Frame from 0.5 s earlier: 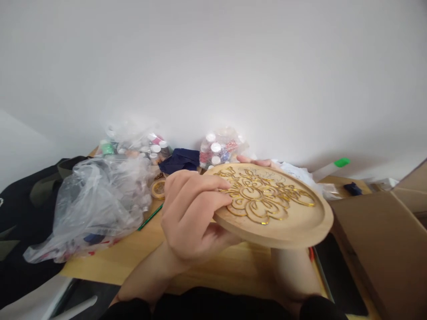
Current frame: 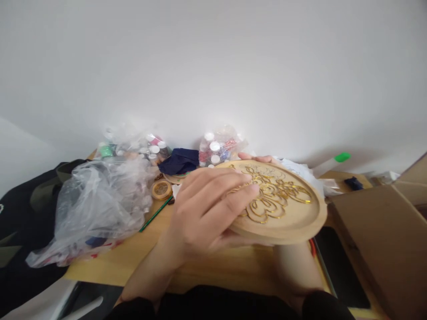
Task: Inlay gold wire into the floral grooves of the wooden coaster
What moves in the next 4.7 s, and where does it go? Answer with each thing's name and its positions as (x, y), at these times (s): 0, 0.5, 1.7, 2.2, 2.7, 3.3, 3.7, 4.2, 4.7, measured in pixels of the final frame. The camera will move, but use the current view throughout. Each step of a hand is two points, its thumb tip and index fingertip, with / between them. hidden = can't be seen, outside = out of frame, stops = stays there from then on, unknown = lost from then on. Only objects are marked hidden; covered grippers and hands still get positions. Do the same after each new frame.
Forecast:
round wooden coaster with gold floral pattern: (265, 201) (254, 191) (223, 207) (219, 227) (224, 233) stops
left hand: (277, 236)/(257, 195) (254, 247)/(247, 162) (211, 186)/(208, 180) (208, 213)/(207, 205) (206, 214)/(208, 215) (182, 231)/(197, 231) (186, 234)/(192, 222) (222, 208)/(227, 209) (220, 205)/(226, 206)

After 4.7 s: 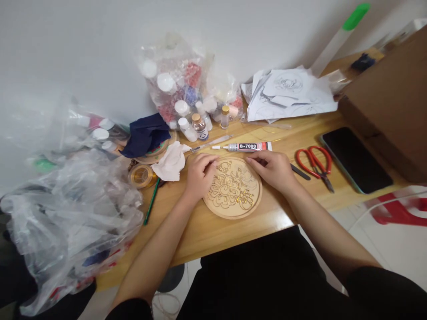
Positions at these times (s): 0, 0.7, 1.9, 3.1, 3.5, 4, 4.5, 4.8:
left hand: (215, 162)/(222, 159) (212, 163)/(221, 161) (210, 167)/(225, 168) (227, 178)/(232, 176) (227, 178)/(233, 176) (219, 167)/(225, 165) stops
right hand: (247, 160)/(246, 162) (248, 160)/(247, 162) (248, 162)/(247, 163) (250, 161)/(247, 164) (249, 160)/(247, 163) (274, 138)/(269, 140) (271, 131)/(268, 135) (271, 132)/(268, 136)

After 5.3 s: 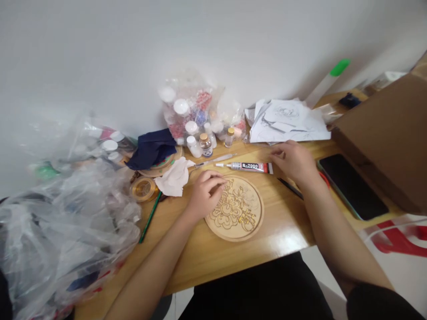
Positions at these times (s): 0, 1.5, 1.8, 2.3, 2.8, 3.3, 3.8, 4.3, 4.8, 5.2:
round wooden coaster with gold floral pattern: (233, 207) (233, 207) (233, 207) (233, 207) (234, 206) (243, 230) (240, 228) stops
B-7000 glue tube: (249, 166) (249, 166) (249, 166) (249, 166) (239, 168) (246, 169) (251, 167) stops
thin piece of gold wire: (268, 154) (229, 181) (228, 179) (228, 182) (236, 175) (239, 184) (232, 190) (233, 196) (234, 195) (237, 197)
left hand: (222, 184)/(227, 183) (229, 187)/(227, 185) (223, 183)/(224, 185) (223, 182)/(224, 184) (220, 181)/(226, 177) (223, 195)/(226, 194) (231, 193)/(229, 198) (232, 196)/(232, 200) (232, 197)/(233, 199) (224, 197)/(233, 201)
right hand: (272, 156)/(269, 157) (231, 182)/(233, 182) (233, 180)/(234, 183) (229, 186)/(231, 189) (241, 176)/(239, 177) (247, 184)/(243, 189) (238, 191)/(236, 193) (238, 199)/(235, 198) (241, 199)/(242, 202) (246, 198)/(248, 202)

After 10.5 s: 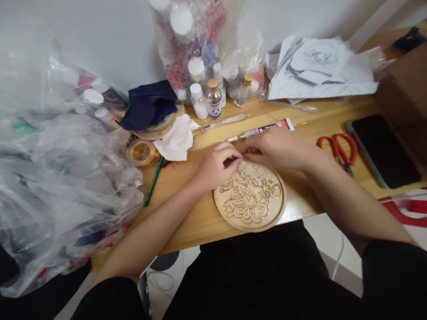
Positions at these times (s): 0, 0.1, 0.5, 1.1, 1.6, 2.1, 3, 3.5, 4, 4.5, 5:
thin piece of gold wire: (243, 156) (243, 155) (240, 147) (240, 150) (241, 149) (243, 152) (240, 150) (239, 150) (239, 150) (240, 152) (241, 147)
left hand: (239, 159)/(242, 162) (237, 157)/(242, 159) (228, 150)/(235, 149) (227, 153)/(237, 152) (226, 153)/(237, 150) (236, 153)/(238, 155) (231, 153)/(238, 153) (235, 152)/(236, 154) (234, 152)/(236, 155) (235, 154)/(235, 155) (232, 149)/(235, 148)
right hand: (248, 155)/(246, 160) (250, 152)/(248, 157) (252, 150)/(250, 156) (248, 151)/(246, 155) (247, 152)/(245, 155) (250, 150)/(250, 153) (243, 152)/(246, 156) (242, 151)/(241, 152) (245, 150)/(243, 153) (243, 151)/(243, 153) (247, 147)/(245, 150)

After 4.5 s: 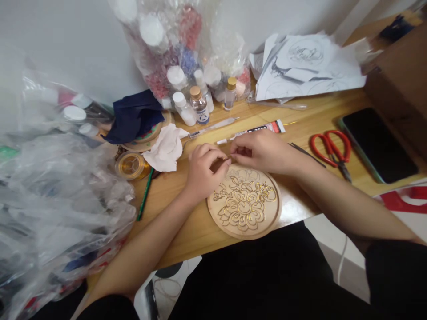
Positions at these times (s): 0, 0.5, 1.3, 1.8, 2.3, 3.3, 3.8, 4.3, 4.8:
B-7000 glue tube: (256, 131) (256, 131) (256, 131) (256, 131) (256, 131) (231, 129) (230, 124) stops
thin piece of gold wire: (230, 157) (232, 152) (271, 108) (259, 117) (281, 85) hidden hidden hidden hidden
left hand: (226, 159)/(226, 161) (222, 155)/(225, 154) (218, 157)/(223, 156) stops
right hand: (233, 157)/(234, 158) (237, 152)/(236, 154) (277, 111)/(271, 110) (260, 118)/(262, 123) (283, 82)/(282, 91) (240, 130)/(236, 129) (237, 126)/(230, 124) (236, 126)/(229, 124) (231, 125)/(229, 125)

